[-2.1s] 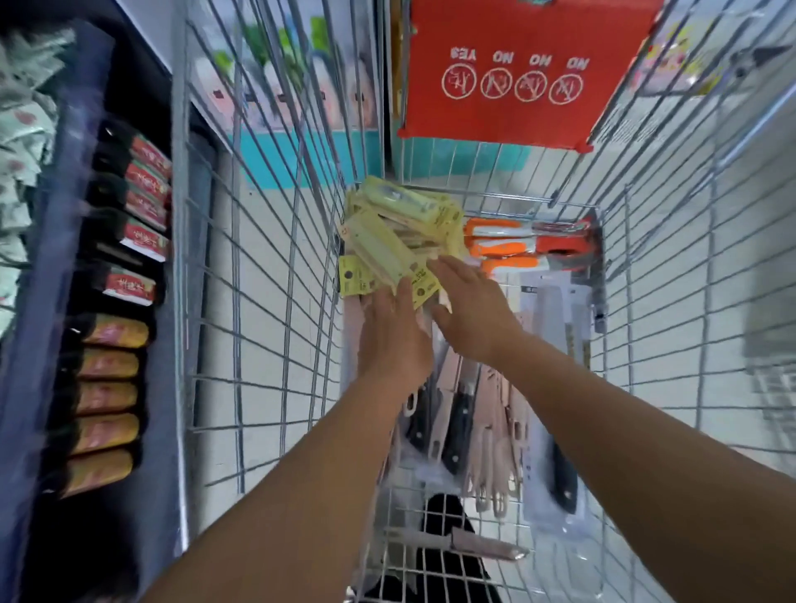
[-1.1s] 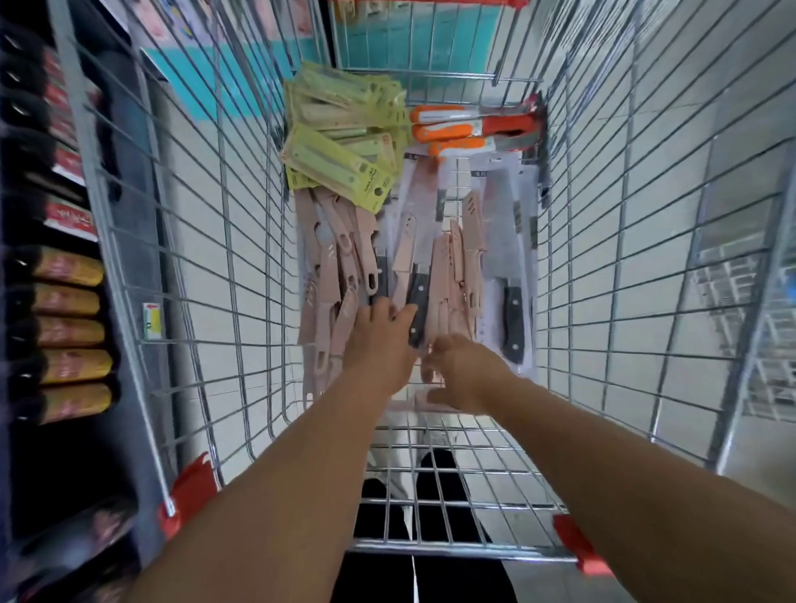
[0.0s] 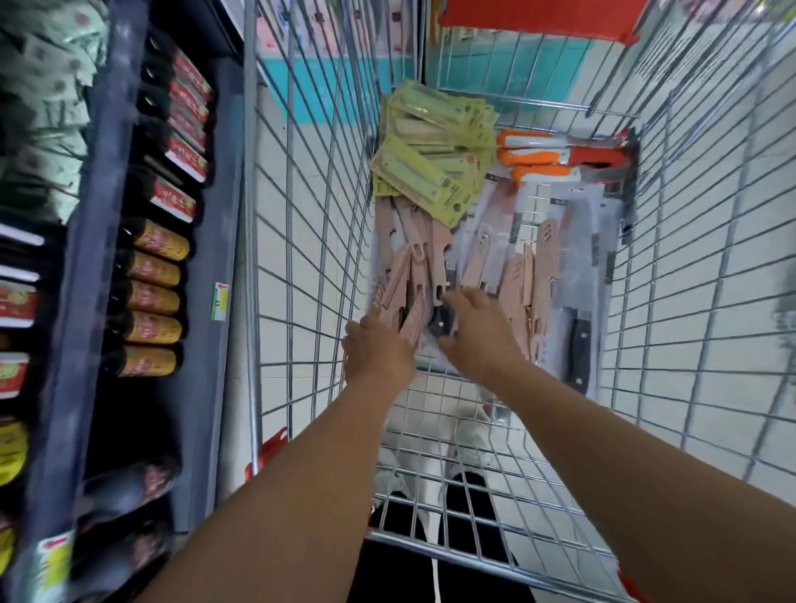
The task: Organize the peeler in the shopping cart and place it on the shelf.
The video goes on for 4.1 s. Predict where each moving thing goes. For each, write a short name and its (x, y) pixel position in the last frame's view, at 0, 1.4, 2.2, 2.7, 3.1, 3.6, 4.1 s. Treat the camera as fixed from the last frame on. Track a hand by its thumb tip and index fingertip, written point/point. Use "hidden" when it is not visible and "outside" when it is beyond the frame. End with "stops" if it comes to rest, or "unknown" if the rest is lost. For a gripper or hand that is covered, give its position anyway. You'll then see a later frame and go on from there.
bunch of pink sheathed paring knives: (527, 292) (536, 286) (519, 314) (511, 304) (504, 306) stops
left hand: (401, 340)/(366, 321) (513, 354)/(548, 310) (482, 349)/(475, 300) (477, 326)/(451, 306) (461, 318)/(458, 295) (479, 287)/(464, 274) (473, 304)/(459, 291)
right hand: (438, 331)/(443, 289) (557, 361)/(581, 305) (566, 374)/(605, 317) (499, 322)/(534, 303) (491, 317)/(517, 324) (499, 320)/(515, 320) (506, 321)/(510, 319)

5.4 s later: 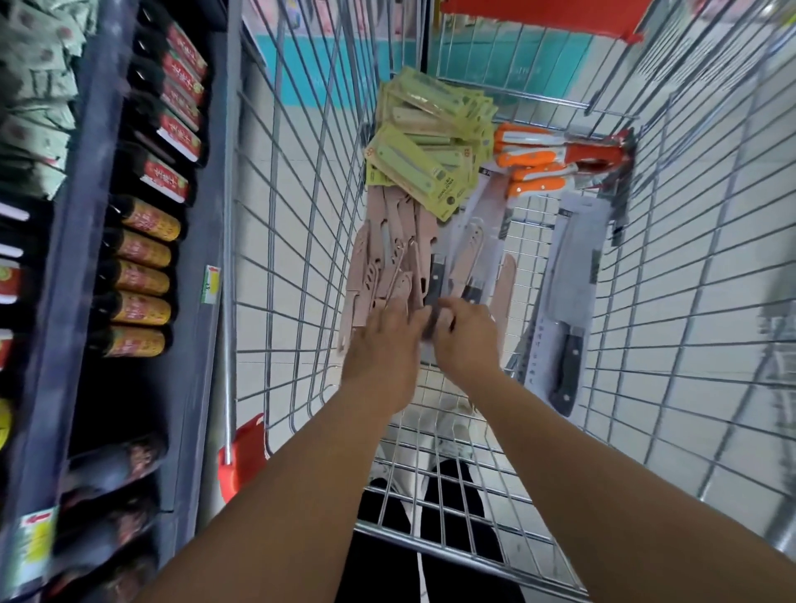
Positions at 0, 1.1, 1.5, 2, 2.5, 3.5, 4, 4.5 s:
packaged black-handled knife: (470, 255) (470, 255) (470, 255) (478, 252) (491, 283) (557, 299) (513, 266) (513, 266)
packaged black-handled cleaver: (438, 261) (438, 261) (438, 261) (438, 261) (438, 261) (438, 261) (436, 267) (460, 278)
left hand: (406, 349)/(426, 293) (453, 312)/(446, 303) (375, 320)/(367, 313) (431, 340)/(445, 298) (420, 341)/(442, 298) (408, 348)/(443, 309) (401, 330)/(413, 294) (399, 348)/(418, 290)
right hand: (437, 316)/(430, 303) (483, 299)/(477, 303) (390, 323)/(383, 319) (448, 319)/(487, 297) (472, 358)/(509, 320) (505, 338)/(534, 296) (422, 302)/(439, 302) (457, 315)/(474, 310)

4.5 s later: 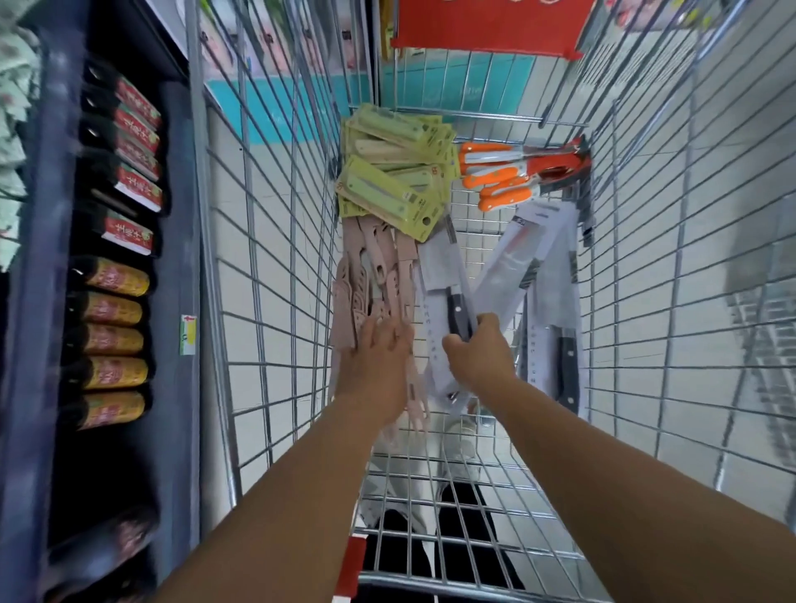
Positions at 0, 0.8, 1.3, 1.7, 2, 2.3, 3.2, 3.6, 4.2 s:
bunch of pink sheathed paring knives: (377, 305) (377, 305) (377, 305) (391, 316) (392, 330) (392, 327) (399, 334) (401, 335) (408, 336)
packaged black-handled knife: (507, 274) (500, 302) (501, 300) (489, 304) stops
packaged black-handled cleaver: (448, 298) (568, 313) (545, 300) (529, 308) stops
left hand: (396, 376)/(406, 315) (516, 377)/(505, 325) (503, 410)/(504, 368) (411, 357)/(399, 295) (378, 366)/(348, 302) (370, 352)/(358, 297) (403, 360)/(387, 321) (387, 354)/(344, 331) (374, 337)/(361, 334)
right hand: (449, 335)/(465, 327) (558, 377)/(582, 358) (535, 380)/(566, 324) (448, 354)/(467, 307) (397, 370)/(421, 323) (397, 373)/(418, 322) (407, 348)/(428, 314) (395, 345)/(426, 301) (388, 340)/(442, 295)

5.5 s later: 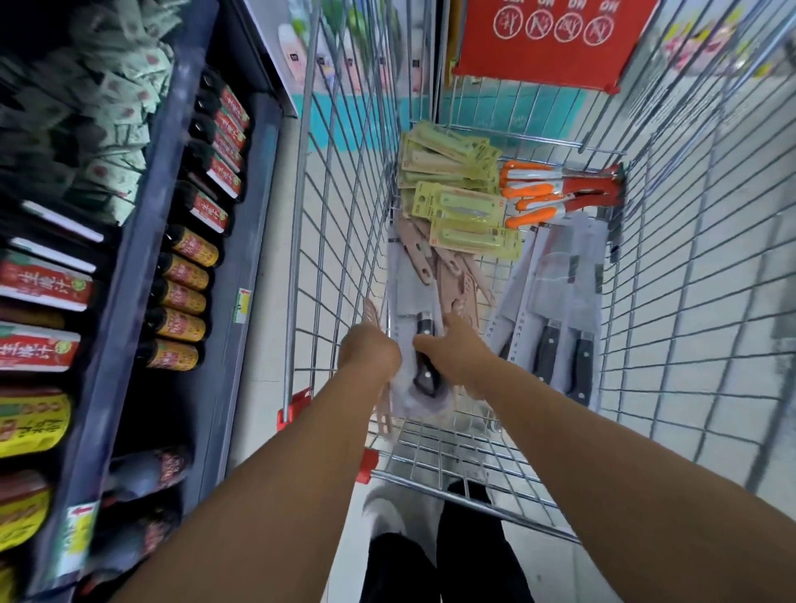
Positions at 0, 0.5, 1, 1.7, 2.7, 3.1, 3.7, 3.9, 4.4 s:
bunch of pink sheathed paring knives: (450, 298) (438, 311) (445, 328) (446, 322) (448, 336) (448, 333) (441, 321) stops
packaged black-handled chef knife: (417, 329) (481, 396) (542, 339) (570, 304) (567, 297) stops
left hand: (376, 350)/(372, 347) (404, 368)/(407, 355) (433, 353)/(438, 346) (418, 323)/(406, 312) (438, 258)/(401, 219) (448, 256)/(404, 227) (420, 292)/(408, 251) (421, 336)/(408, 291) (420, 278)/(411, 266)
right hand: (414, 337)/(426, 329) (486, 407)/(500, 395) (543, 362)/(561, 344) (546, 341)/(575, 308) (461, 255)/(478, 257) (471, 269)/(466, 287) (482, 289)/(478, 274) (472, 311)/(469, 303) (465, 282)/(477, 272)

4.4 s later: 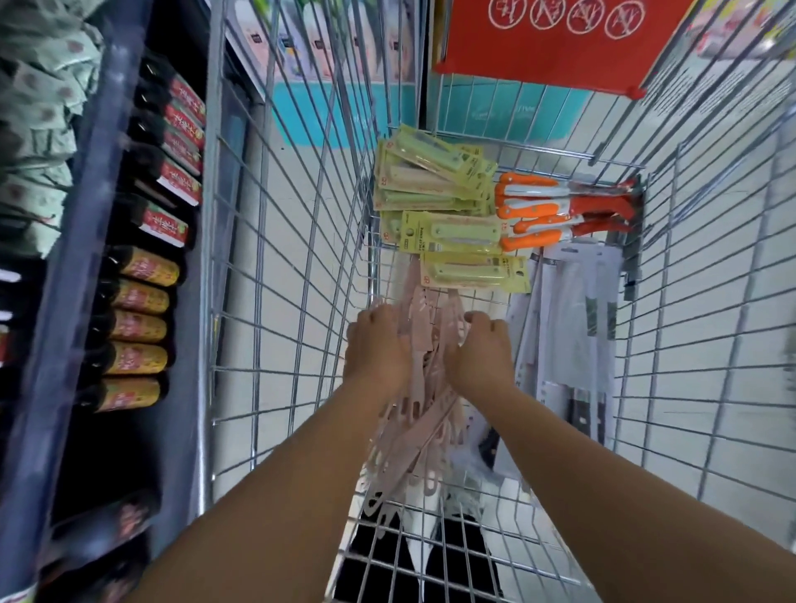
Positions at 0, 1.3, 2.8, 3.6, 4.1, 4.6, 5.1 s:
yellow packaged peeler: (474, 271) (474, 271) (425, 258) stops
packaged black-handled cleaver: hidden hidden hidden hidden (618, 349) (595, 354) (587, 370)
packaged black-handled chef knife: (572, 348) (572, 348) (572, 348) (563, 353) (535, 359) (520, 341) (507, 348)
left hand: (399, 326)/(389, 308) (388, 329)/(381, 306) (432, 309)/(423, 269) (551, 407)/(525, 361) (497, 380)/(497, 382) (523, 437)/(487, 350) (491, 439)/(495, 351)
right hand: (454, 330)/(468, 313) (460, 370)/(453, 372) (463, 296)/(466, 249) (558, 401)/(594, 356) (566, 389)/(569, 365) (511, 413)/(587, 376) (496, 415)/(561, 382)

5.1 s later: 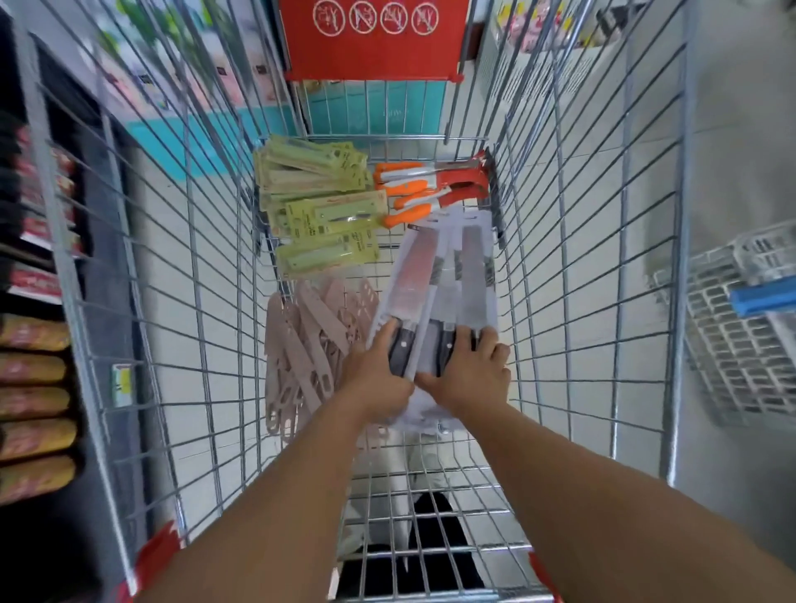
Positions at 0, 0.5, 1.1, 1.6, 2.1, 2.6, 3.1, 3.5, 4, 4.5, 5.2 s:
packaged black-handled cleaver: (460, 298) (451, 308) (456, 322) (503, 225) hidden hidden hidden hidden hidden hidden hidden
packaged black-handled chef knife: (408, 308) (384, 328) (379, 343) (302, 225) hidden hidden hidden hidden hidden hidden hidden
left hand: (412, 390)/(400, 314) (388, 400)/(381, 330) (391, 391)/(379, 338) (393, 398)/(296, 249) unknown
right hand: (414, 371)/(463, 328) (449, 368)/(488, 351) (468, 378)/(481, 343) (509, 366)/(522, 259) unknown

